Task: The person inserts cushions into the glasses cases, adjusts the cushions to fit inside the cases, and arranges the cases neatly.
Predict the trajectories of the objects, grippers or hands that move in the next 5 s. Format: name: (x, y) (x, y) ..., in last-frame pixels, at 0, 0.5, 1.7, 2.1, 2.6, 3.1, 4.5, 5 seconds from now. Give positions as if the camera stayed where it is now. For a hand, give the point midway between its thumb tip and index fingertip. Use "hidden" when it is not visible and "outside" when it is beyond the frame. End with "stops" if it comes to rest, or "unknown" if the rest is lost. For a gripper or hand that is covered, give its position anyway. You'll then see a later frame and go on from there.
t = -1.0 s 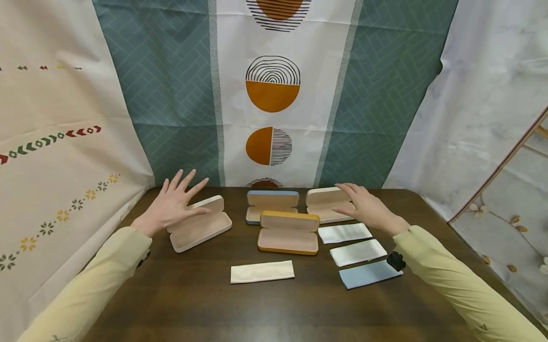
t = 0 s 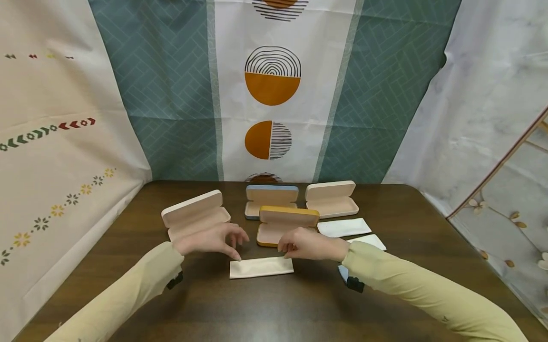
cream folded cloth cushion: (261, 267) (261, 267) (257, 250) (252, 234) (240, 232) (221, 227) (202, 226) (201, 227)
left hand: (242, 251) (236, 262) (230, 248) (226, 230) (213, 230) (194, 232) (178, 234) (176, 236)
right hand: (280, 257) (279, 262) (277, 245) (276, 230) (264, 230) (244, 219) (220, 212) (220, 215)

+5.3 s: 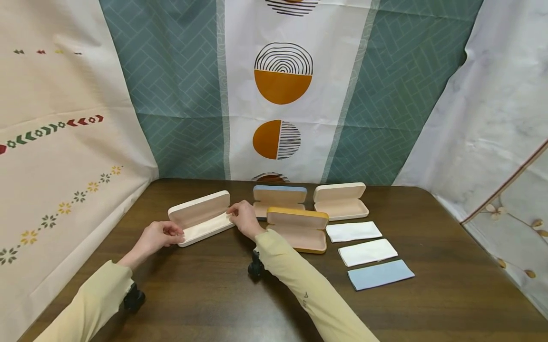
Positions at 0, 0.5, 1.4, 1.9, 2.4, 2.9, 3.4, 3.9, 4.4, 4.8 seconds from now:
left hand: (180, 238) (166, 220) (177, 208) stops
right hand: (226, 216) (226, 198) (222, 195) (224, 196) (224, 199) (226, 204) (225, 205) stops

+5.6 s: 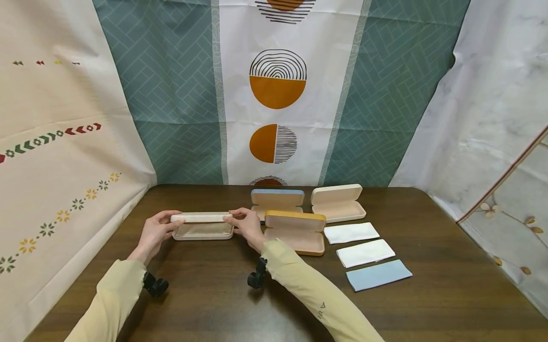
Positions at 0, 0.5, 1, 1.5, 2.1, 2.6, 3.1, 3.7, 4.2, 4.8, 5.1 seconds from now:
left hand: (178, 217) (177, 224) (178, 224) (177, 218) (176, 216) (180, 198) (226, 189) (296, 207) (342, 244) (356, 271) (357, 274)
right hand: (222, 216) (222, 223) (222, 223) (220, 218) (219, 214) (217, 197) (253, 189) (323, 201) (362, 229) (389, 262) (391, 265)

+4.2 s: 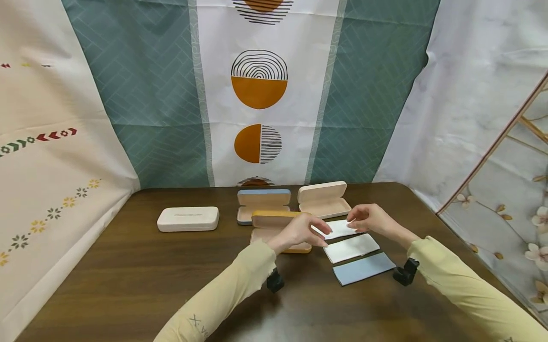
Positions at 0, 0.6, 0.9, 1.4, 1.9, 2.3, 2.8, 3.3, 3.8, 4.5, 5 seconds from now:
light blue folded cloth cushion: (364, 269) (364, 269) (368, 266) (366, 266) (343, 249) (326, 242) (312, 238) (291, 238) (281, 237) stops
left hand: (327, 240) (342, 266) (343, 269) (341, 267) (317, 246) (300, 241) (287, 237) (266, 234) (257, 233) stops
right hand: (346, 224) (373, 255) (375, 258) (377, 257) (357, 241) (342, 235) (329, 235) (310, 236) (303, 236) stops

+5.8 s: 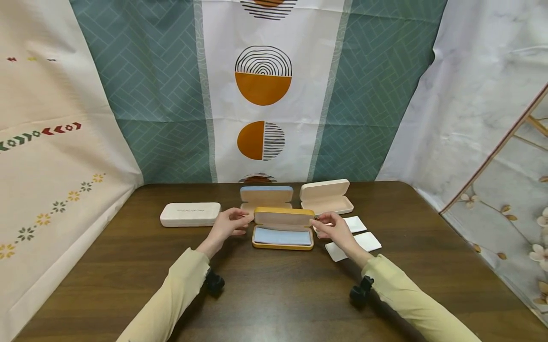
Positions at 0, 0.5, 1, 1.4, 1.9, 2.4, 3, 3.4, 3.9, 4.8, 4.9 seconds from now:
left hand: (248, 216) (255, 212) (256, 211) (257, 211) (256, 214) (256, 216) (256, 218) (258, 220) (257, 222) stops
right hand: (313, 220) (309, 216) (308, 214) (307, 216) (309, 218) (307, 220) (306, 221) (306, 222) (306, 223) stops

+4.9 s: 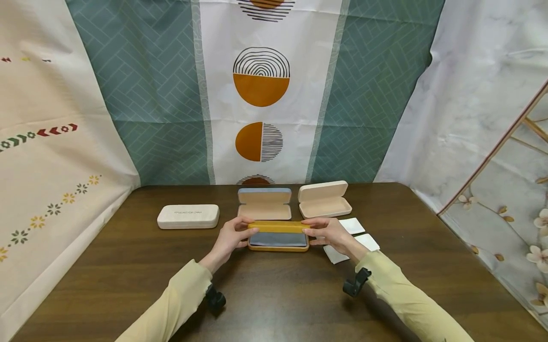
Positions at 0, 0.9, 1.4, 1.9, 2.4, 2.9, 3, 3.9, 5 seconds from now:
mustard yellow glasses case: (278, 235) (278, 235) (277, 235) (276, 234) (272, 236) (237, 239) (230, 240) (183, 245) (178, 247)
left hand: (253, 226) (253, 228) (253, 229) (252, 232) (246, 235) (211, 240) (203, 241) (152, 246) (146, 235)
right hand: (301, 227) (301, 229) (300, 229) (299, 233) (294, 235) (259, 239) (252, 240) (205, 247) (217, 232)

